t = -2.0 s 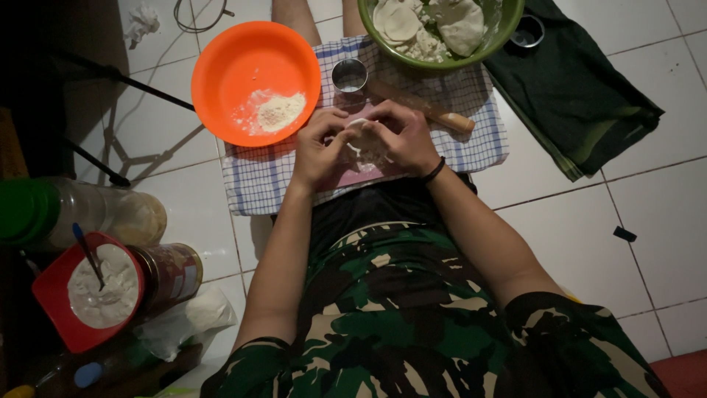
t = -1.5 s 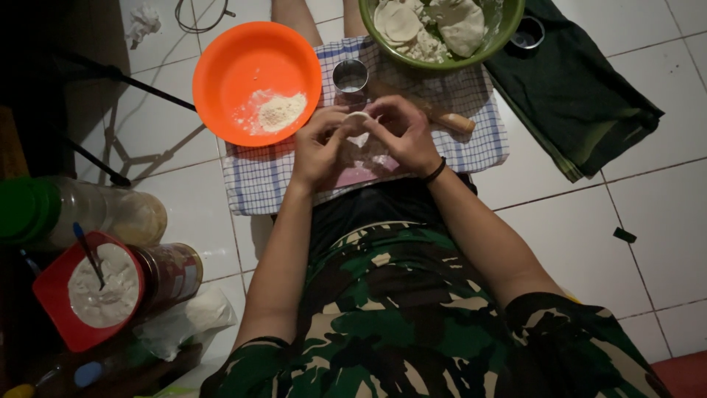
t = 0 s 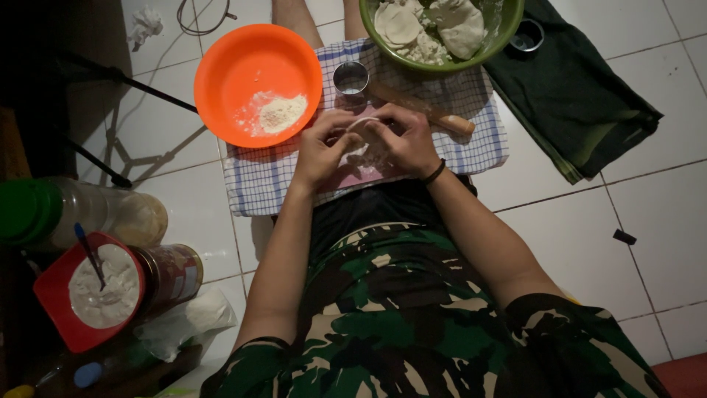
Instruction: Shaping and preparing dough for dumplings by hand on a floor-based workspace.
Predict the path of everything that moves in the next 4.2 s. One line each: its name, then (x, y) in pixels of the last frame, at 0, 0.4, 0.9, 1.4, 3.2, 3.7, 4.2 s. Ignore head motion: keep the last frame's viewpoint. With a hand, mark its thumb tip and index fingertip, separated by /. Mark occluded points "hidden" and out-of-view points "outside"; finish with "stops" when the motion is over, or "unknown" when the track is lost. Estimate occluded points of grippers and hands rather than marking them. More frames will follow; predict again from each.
left hand: (362, 134)/(358, 118) (354, 132)/(351, 130) (360, 134)/(355, 124) (358, 136)/(354, 128) (353, 132)/(350, 122) (358, 138)/(357, 124) (356, 138)/(356, 124)
right hand: (366, 125)/(367, 123) (358, 136)/(356, 114) (368, 122)/(368, 119) (363, 125)/(365, 101) unknown

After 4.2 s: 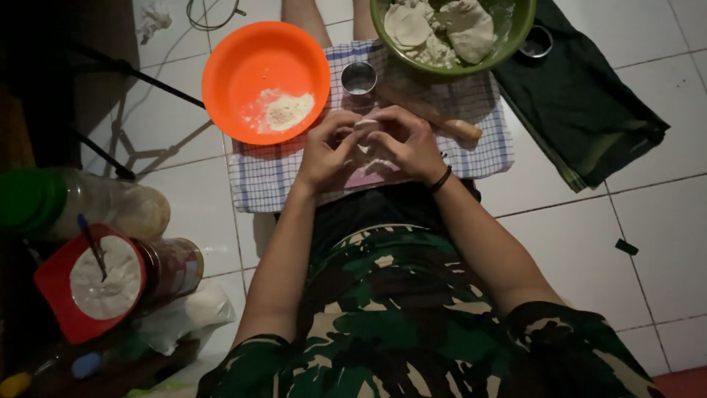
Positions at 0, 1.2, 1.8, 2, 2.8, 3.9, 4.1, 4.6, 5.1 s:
small flat dough disc: (366, 126) (369, 125) (354, 117) (354, 117) (366, 126) (369, 128) (375, 123) (363, 119) (366, 120)
left hand: (364, 135)/(365, 121) (358, 130)/(358, 120) (352, 121)/(352, 116) (352, 121)/(352, 116) (355, 131)/(358, 120) (365, 131)/(363, 113) (367, 135)/(365, 121) (352, 121)/(356, 116) (358, 122)/(360, 117)
right hand: (367, 136)/(369, 118) (373, 132)/(375, 120) (441, 90)/(413, 77) (441, 89)/(413, 73) (367, 138)/(370, 111) (377, 130)/(377, 123) (381, 121)/(382, 114) (369, 127)/(377, 112) (370, 125)/(375, 115)

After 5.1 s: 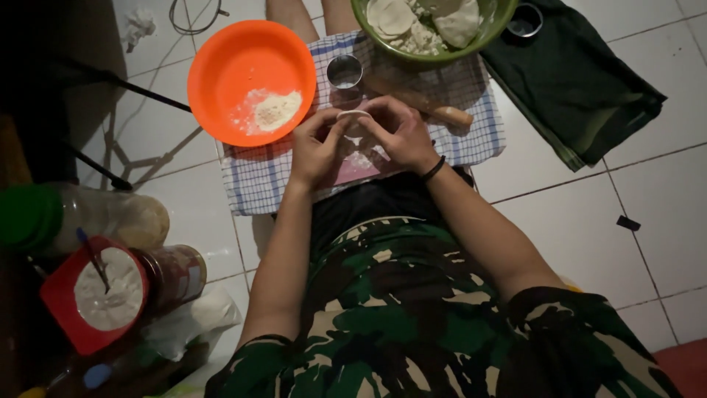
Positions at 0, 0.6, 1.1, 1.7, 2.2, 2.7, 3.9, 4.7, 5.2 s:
left hand: (345, 118)/(347, 114) (348, 120)/(348, 113) (344, 118)/(345, 111) (359, 129)/(352, 118) (353, 127)/(347, 118) (353, 124)/(352, 112) (351, 123)/(348, 115) stops

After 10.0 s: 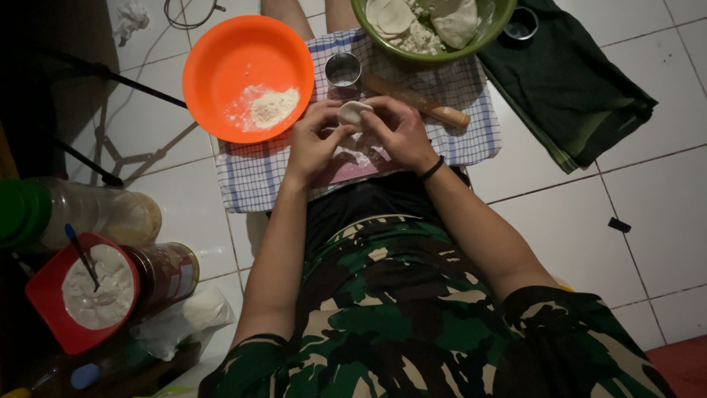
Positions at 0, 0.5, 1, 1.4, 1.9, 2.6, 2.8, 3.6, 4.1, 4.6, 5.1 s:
small flat dough disc: (353, 113) (348, 111) (353, 116) (348, 112) (357, 116) (352, 126) (352, 129) (359, 114) (360, 141) (363, 142) (361, 149)
left hand: (355, 126)/(347, 112) (340, 114)/(337, 108) (352, 125)/(347, 102) (340, 120)/(338, 112) (353, 127)/(351, 116) (349, 128)/(347, 121) (353, 130)/(350, 124) (347, 122)/(347, 116) (336, 108)/(339, 100) (349, 112)/(350, 108) (213, 97)/(187, 84)
right hand: (361, 117)/(360, 107) (358, 123)/(360, 108) (363, 119)/(363, 110) (358, 125)/(364, 102) (360, 124)/(362, 114) (360, 132)/(363, 123) (363, 129)/(363, 122) (368, 116)/(366, 109) (371, 150)/(371, 142) (372, 143)/(370, 126) (374, 144)/(369, 132)

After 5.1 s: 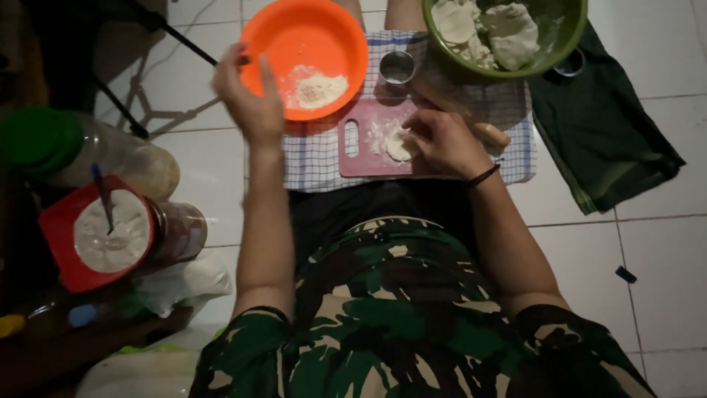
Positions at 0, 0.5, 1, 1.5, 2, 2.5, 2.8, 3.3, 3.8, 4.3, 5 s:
small flat dough disc: (401, 145) (391, 137) (391, 137) (391, 137) (391, 137) (391, 137) (391, 137) (391, 137) (391, 137) (394, 122) (394, 126)
left hand: (265, 63)/(244, 44) (301, 56)/(296, 66) (292, 76)/(293, 78) (292, 73)/(295, 80) (294, 75)/(297, 81) (315, 78)/(308, 65) (372, 103)/(372, 89) (382, 104)/(389, 102) (383, 106)/(389, 98) (378, 106)/(387, 97) (383, 113)/(391, 104)
right hand: (411, 144)/(408, 131) (372, 104)/(371, 99) (322, 87)/(316, 78) (326, 82)/(322, 82) (329, 82)/(322, 78) (320, 97)/(324, 81) (380, 99)/(374, 88) (414, 123)/(400, 115) (407, 117)/(407, 112) (390, 149)/(382, 126) (397, 139)/(397, 104)

